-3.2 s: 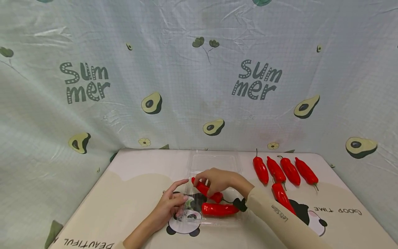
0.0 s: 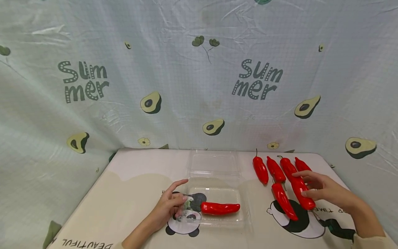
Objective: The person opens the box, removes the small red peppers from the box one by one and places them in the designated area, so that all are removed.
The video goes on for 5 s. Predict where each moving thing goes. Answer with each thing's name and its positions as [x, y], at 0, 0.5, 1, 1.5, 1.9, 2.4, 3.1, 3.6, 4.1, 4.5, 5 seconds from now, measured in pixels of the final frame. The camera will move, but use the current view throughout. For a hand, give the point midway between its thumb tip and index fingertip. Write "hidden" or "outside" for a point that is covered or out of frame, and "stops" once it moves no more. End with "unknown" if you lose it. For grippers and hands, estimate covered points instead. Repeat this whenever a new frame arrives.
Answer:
red pepper: [301, 191] [305, 198] [304, 200] stops
right hand: [294, 184] [298, 191] [295, 193] [292, 193] [291, 192] [292, 192] [294, 192] stops

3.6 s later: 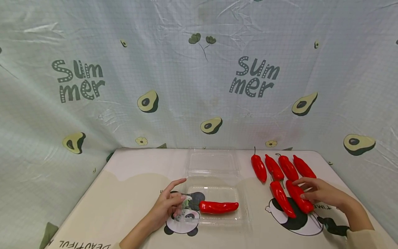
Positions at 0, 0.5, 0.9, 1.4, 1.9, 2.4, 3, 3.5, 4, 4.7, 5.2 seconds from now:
right hand: [294, 190] [293, 190] [294, 189] [294, 189] [295, 189] [295, 181] [280, 174] [269, 175] [250, 179] [214, 193] [208, 200]

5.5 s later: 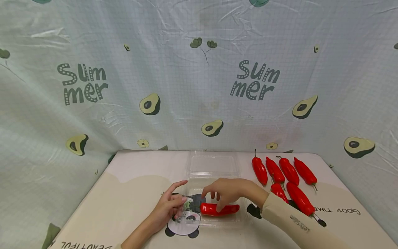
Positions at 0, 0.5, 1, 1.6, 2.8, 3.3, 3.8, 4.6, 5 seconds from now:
red pepper: [220, 210] [220, 210] [220, 210] [221, 207] [221, 193] [227, 185] [240, 182] [268, 182] [280, 185]
right hand: [207, 206] [206, 209] [208, 211] [208, 209] [210, 194] [217, 186] [229, 181] [259, 177] [271, 178]

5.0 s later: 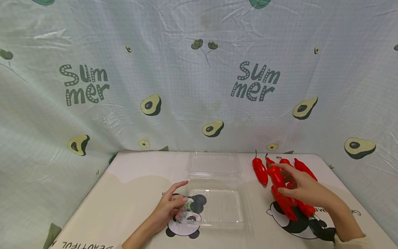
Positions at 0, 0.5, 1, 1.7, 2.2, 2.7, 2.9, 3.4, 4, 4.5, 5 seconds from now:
red pepper: [280, 185] [300, 182] [315, 186] [321, 194] [323, 199] [321, 202] stops
right hand: [272, 179] [292, 174] [308, 177] [312, 183] [313, 186] [310, 190] [309, 192] [311, 193] stops

